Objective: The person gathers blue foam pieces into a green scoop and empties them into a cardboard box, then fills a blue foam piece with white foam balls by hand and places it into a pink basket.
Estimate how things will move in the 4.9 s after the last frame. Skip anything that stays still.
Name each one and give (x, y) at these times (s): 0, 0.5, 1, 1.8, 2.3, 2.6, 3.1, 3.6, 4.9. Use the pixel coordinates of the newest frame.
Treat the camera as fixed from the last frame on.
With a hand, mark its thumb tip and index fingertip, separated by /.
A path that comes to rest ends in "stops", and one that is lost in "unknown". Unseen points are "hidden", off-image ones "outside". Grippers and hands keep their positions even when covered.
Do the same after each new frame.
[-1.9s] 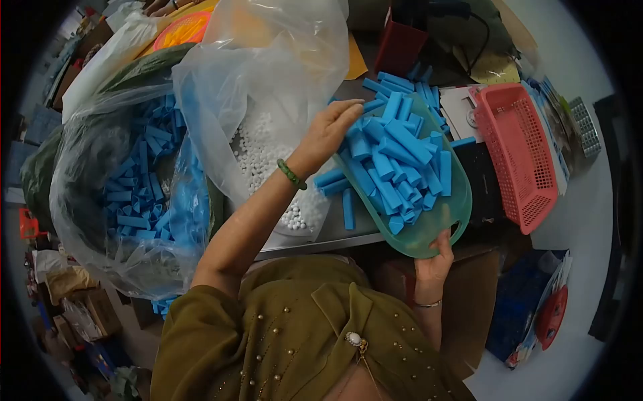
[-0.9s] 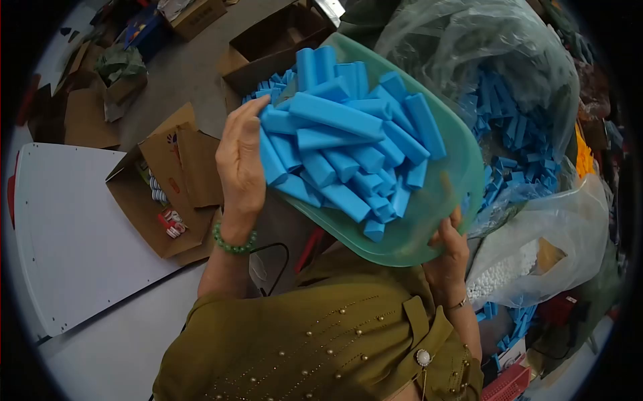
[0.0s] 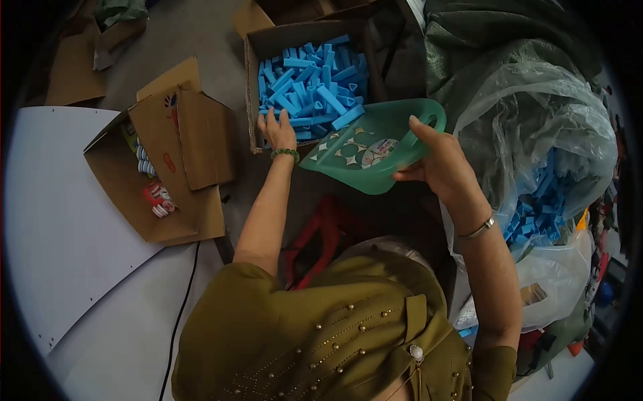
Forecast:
green plastic scoop: (374, 146) (464, 207) (476, 387) (448, 378) stops
pile of blue foam pieces: (471, 329) (471, 329) (471, 329) (471, 329) (471, 329) (471, 329) (471, 329) (471, 329) (455, 311)
left hand: (284, 108)/(272, 107) (293, 109)/(287, 98) (496, 333)/(508, 340) (488, 348)/(496, 345) (491, 353)/(496, 350) (494, 337)/(500, 341) (496, 338)/(498, 338) (465, 368)/(463, 377) (482, 326)/(494, 319)
right hand: (413, 118)/(400, 136) (531, 263)/(524, 225) outside outside/(429, 400) outside/(428, 399) outside/(428, 399) stops

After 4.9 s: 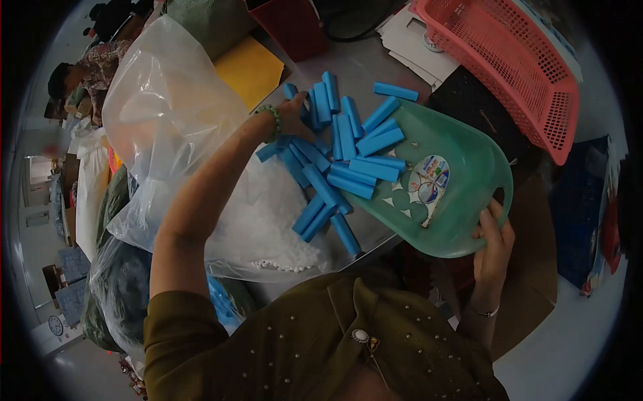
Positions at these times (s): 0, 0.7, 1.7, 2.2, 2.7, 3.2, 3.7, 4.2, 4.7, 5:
green plastic scoop: (430, 178) (422, 175) (410, 173) (416, 165) (426, 173) (438, 180) (432, 174) (415, 178) (411, 181) (394, 188)
pile of blue foam pieces: (344, 145) (392, 162) (386, 160) (404, 144) (421, 129) (433, 147) (421, 146) (401, 155) (404, 150) (391, 149)
handful of blue foam pieces: (314, 218) (314, 218) (314, 218) (314, 218) (314, 218) (357, 220) (345, 216) (377, 166) hidden hidden
blue triangular foam piece: (346, 235) (346, 235) (346, 235) (346, 235) (346, 235) (346, 235) (346, 235) (346, 235) (330, 232) (356, 243)
left hand: (312, 141)/(303, 95) (404, 104)/(411, 96) (339, 193)/(329, 139) (314, 178)/(317, 133) (341, 231)/(364, 221) (339, 219)/(343, 200) (327, 210)/(335, 201) (364, 193)/(353, 156) (327, 239)/(318, 223) (365, 247)/(358, 234)
right hand: (486, 211)/(481, 192) (466, 209)/(461, 192) (463, 194)/(455, 181) (473, 210)/(466, 192) (495, 226)/(484, 203) (494, 229)/(488, 211) (489, 219)/(484, 201) (467, 218)/(462, 202) (475, 223)/(468, 202) (465, 229)/(454, 209)

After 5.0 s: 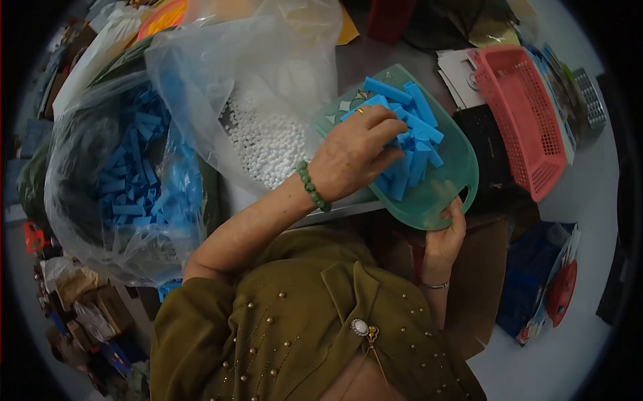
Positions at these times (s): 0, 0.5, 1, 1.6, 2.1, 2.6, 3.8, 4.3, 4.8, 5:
green plastic scoop: (407, 148) (376, 105) (185, 259) (149, 274) (127, 259) (420, 71) hidden (522, 84) stops
pink plastic basket: (522, 118) (522, 118) (522, 118) (522, 118) (522, 118) (522, 118) (522, 118) (522, 118) (522, 118) (548, 198)
pile of blue foam pieces: (402, 132) (339, 109) (171, 293) (160, 289) (163, 299) hidden hidden hidden hidden hidden
left hand: (397, 153)/(406, 130) (171, 309)/(152, 312) (196, 300)/(186, 294) (209, 302)/(190, 304) (212, 301)/(190, 302) (131, 301)/(117, 296) (354, 224)/(373, 221) (350, 220)/(371, 214) (279, 198)/(291, 186) (272, 186)/(282, 173)
right hand: (455, 203)/(448, 186) (466, 241)/(445, 207) (143, 334)/(144, 316) (129, 320)/(130, 308) (106, 331)/(100, 317) (479, 206)/(477, 181) (478, 265)/(476, 255) (461, 266)/(456, 256) (529, 230)/(521, 225) (535, 235)/(517, 220)

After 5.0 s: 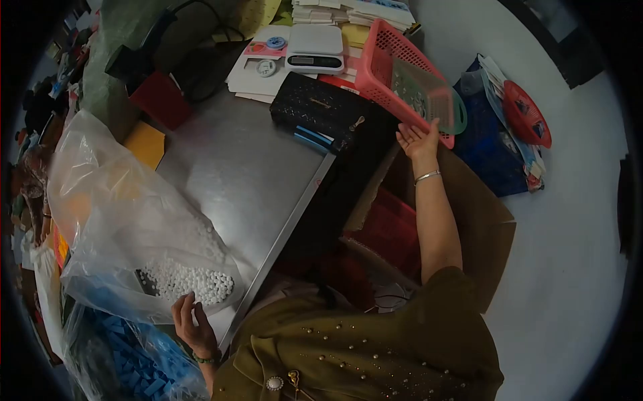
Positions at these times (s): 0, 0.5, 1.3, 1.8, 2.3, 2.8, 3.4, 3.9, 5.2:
pink plastic basket: (405, 82) (398, 59) (258, 48) (274, 47) stops
clear plastic bag of white balls: (146, 241) (146, 241) (146, 241) (146, 241) (158, 267) (168, 258) (166, 262) (170, 265) (147, 270)
left hand: (196, 306)/(191, 295) (203, 302)/(199, 291) (192, 315)/(181, 307) (166, 336)/(154, 330) (168, 297)/(153, 286) (167, 205)/(159, 193) (218, 268)/(212, 249) (166, 258)/(153, 245) (116, 335)/(107, 329)
right hand: (436, 116)/(413, 123) (427, 108)/(421, 106) (288, 55)/(286, 61) (161, 241)/(155, 236) (157, 242)/(154, 235) (183, 205)/(181, 203) (187, 206)/(186, 201) (180, 212)/(181, 208) (172, 302)/(161, 297)

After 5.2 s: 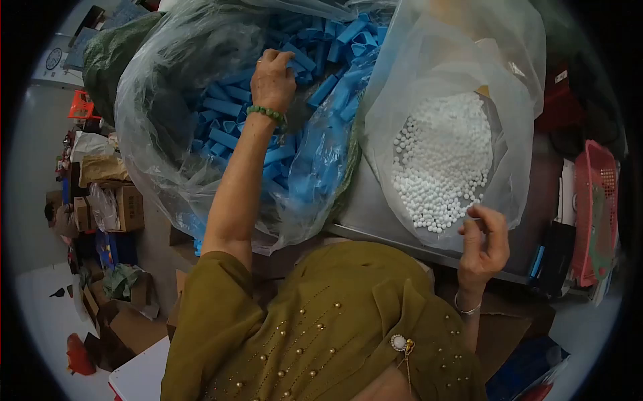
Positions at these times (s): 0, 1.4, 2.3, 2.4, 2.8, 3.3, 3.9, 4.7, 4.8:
green plastic scoop: (599, 231) (599, 231) (599, 231) (599, 231) (599, 231) (599, 231) (599, 231) (603, 234) (614, 236)
blue triangular foam piece: (289, 64) (443, 205) (453, 189) (457, 192) (456, 191) (459, 196) (475, 197) (497, 191) (500, 210)
left hand: (290, 71)/(294, 56) (409, 203)/(420, 179) (442, 187)/(464, 169) (440, 182)/(461, 165) (444, 189)/(473, 175) (451, 203)/(463, 186) (466, 208)/(486, 194) (488, 202)/(509, 181) (488, 218)/(513, 200)
right hand: (469, 219)/(476, 208) (453, 215)/(454, 213) (446, 200)/(452, 185) (449, 199)/(455, 183) (445, 201)/(452, 186) (465, 202)/(456, 186) (480, 199)/(468, 185) (605, 271)/(600, 269) (606, 281)/(603, 278)

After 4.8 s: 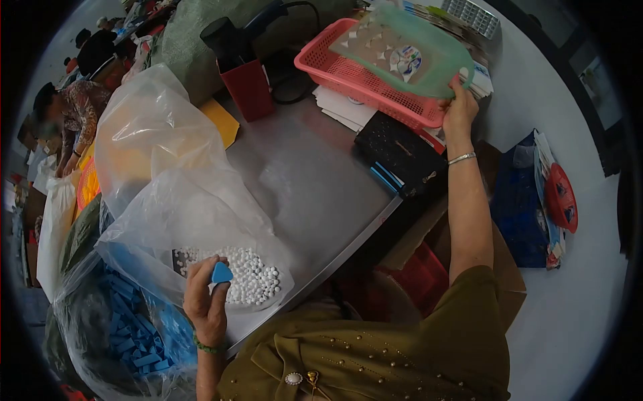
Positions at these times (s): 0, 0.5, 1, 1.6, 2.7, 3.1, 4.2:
green plastic scoop: (404, 54) (409, 24) (391, 28) (364, 60) (334, 181) (341, 218) (377, 84)
pink plastic basket: (370, 76) (370, 76) (370, 76) (368, 64) (344, 181) (349, 204) (324, 190)
blue triangular foam piece: (221, 273) (244, 261) (240, 261) (251, 268) (466, 183) (406, 207) (317, 196)
left hand: (226, 284)/(215, 259) (248, 273)/(239, 249) (241, 270)/(236, 248) (256, 282)/(247, 260) (442, 197)/(467, 170) (395, 166)/(418, 159) (345, 78)/(339, 81)
right hand: (453, 81)/(448, 85) (455, 34)/(456, 40) (451, 48)/(469, 55) (438, 60)/(439, 65) (455, 182)/(453, 177) (445, 210)/(443, 210) (411, 220)/(407, 215)

